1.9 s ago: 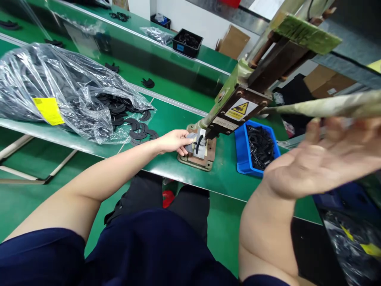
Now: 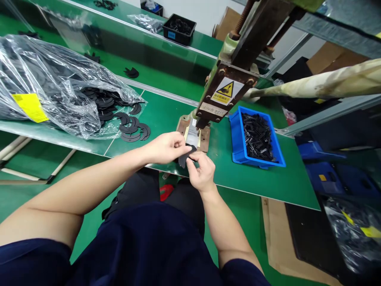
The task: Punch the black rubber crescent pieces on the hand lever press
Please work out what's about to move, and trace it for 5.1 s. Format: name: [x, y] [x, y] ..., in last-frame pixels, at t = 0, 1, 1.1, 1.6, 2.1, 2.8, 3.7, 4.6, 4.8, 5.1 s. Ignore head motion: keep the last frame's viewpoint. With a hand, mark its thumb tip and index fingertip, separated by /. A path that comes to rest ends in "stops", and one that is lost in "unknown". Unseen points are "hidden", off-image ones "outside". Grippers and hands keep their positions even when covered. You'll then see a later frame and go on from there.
tape-wrapped press lever: [327, 84] [327, 84] [327, 84] [327, 84] [327, 84] [327, 84] [369, 81] [256, 129] stops
black rubber crescent assembly: [186, 156] [180, 71] stops
small black clip: hidden hidden hidden hidden [275, 142] [197, 151] [196, 131] stops
left hand: [191, 150]/[179, 153] [175, 90]/[174, 93] [174, 98]/[174, 99] [175, 132]/[177, 131] [169, 134]/[170, 133] [190, 157]/[196, 152] [188, 130]/[190, 131] [154, 112]/[148, 108] [143, 110]/[130, 104] [146, 115]/[135, 105]
right hand: [188, 161]/[188, 158] [221, 175]/[220, 169] [232, 172]/[231, 167] [248, 148]/[254, 142] [267, 140]/[269, 140] [200, 152]/[196, 157] [307, 139]/[308, 120] [236, 168]/[232, 169] [237, 169]/[233, 169] [236, 169]/[233, 172]

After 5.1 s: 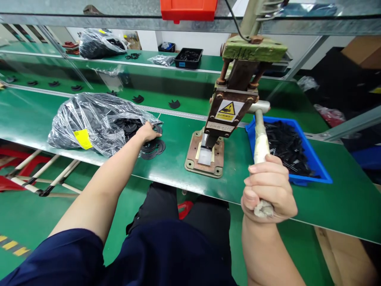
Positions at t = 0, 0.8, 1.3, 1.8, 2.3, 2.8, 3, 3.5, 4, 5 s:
black rubber crescent piece: [157, 127] [196, 140] [204, 145] [202, 147] stops
black rubber crescent piece: hidden hidden hidden hidden hidden [160, 147] [159, 146] [161, 135] [167, 137] [198, 140]
left hand: [162, 136]/[153, 128] [198, 142]/[189, 140] [209, 145]/[199, 145] [209, 147]/[204, 147] [209, 146]/[204, 147] [168, 151]/[167, 145] [163, 151]/[160, 138] [169, 133]/[169, 133] [168, 139]/[164, 134] [201, 144]/[195, 146]

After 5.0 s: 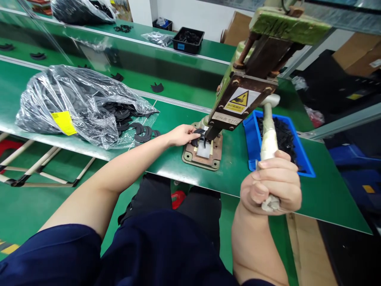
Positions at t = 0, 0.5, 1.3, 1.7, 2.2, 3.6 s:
tape-wrapped press lever: [269, 143] [269, 142] outside outside stops
black rubber crescent piece: [205, 141] [205, 141] [202, 142] [202, 158] [201, 159] [180, 93]
black rubber crescent piece: [199, 132] [200, 133] [192, 141] [190, 155] [191, 158] hidden
left hand: [202, 136]/[195, 138] [203, 138]/[194, 138] [202, 139]/[191, 141] [201, 154]/[188, 156] [204, 157]/[190, 159] [189, 96]/[188, 100]
right hand: [260, 184]/[258, 188] [261, 183]/[259, 186] [307, 138]/[350, 119] [196, 162]/[199, 156] [199, 165]/[202, 159] [231, 183]/[230, 177]

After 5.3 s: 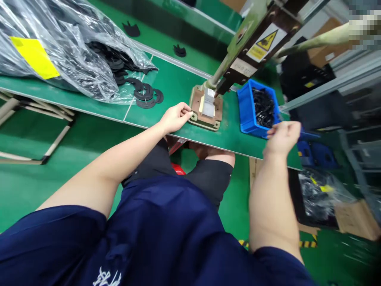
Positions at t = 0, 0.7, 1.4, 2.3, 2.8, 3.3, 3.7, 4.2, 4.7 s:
tape-wrapped press lever: [333, 37] [333, 37] [333, 37] outside [277, 92] [277, 93] [274, 95] [271, 95] [275, 94]
small black clip: hidden [194, 134] [196, 131] [214, 99] [213, 99] [215, 99] [215, 99] [215, 99] hidden
black rubber crescent piece: hidden hidden hidden hidden hidden [166, 87] [180, 95] [212, 85] [220, 90]
left hand: [191, 114]/[189, 112] [195, 142]/[200, 131] [198, 137]/[201, 132] [210, 100]/[211, 103] [212, 100]/[213, 102] [166, 97]/[155, 90] [174, 100]/[170, 99] [205, 94]/[194, 95] [219, 95]/[207, 95]
right hand: [284, 121]/[273, 123] [206, 136]/[201, 142] [206, 132]/[200, 141] unknown

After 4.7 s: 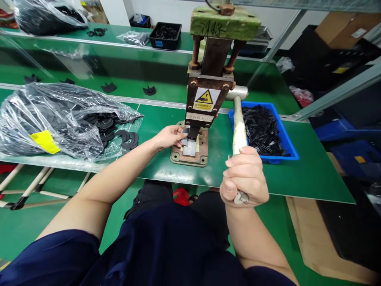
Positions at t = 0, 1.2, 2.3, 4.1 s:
tape-wrapped press lever: [240, 135] [236, 133] [232, 135] hidden
black rubber crescent piece: hidden [128, 149] [162, 142] [175, 141]
left hand: [192, 135]/[182, 135] [131, 153]/[127, 146] [165, 148]/[159, 147] [182, 136]/[173, 138]

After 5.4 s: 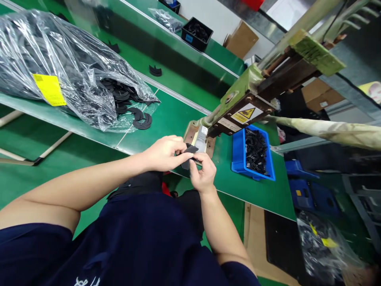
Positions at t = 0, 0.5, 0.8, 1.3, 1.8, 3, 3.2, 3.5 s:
black rubber crescent piece: [190, 150] [193, 158] [182, 147] [194, 100] [200, 91] stops
left hand: [191, 154]/[179, 157] [197, 155]/[186, 153] [185, 144]/[177, 147] [193, 100]/[189, 100] [199, 107]/[195, 104] [199, 117]/[199, 104] [197, 104]/[193, 97] [196, 107]/[192, 102]
right hand: [191, 162]/[191, 157] [195, 163]/[195, 159] [203, 163]/[205, 156] [217, 168]/[216, 165] stops

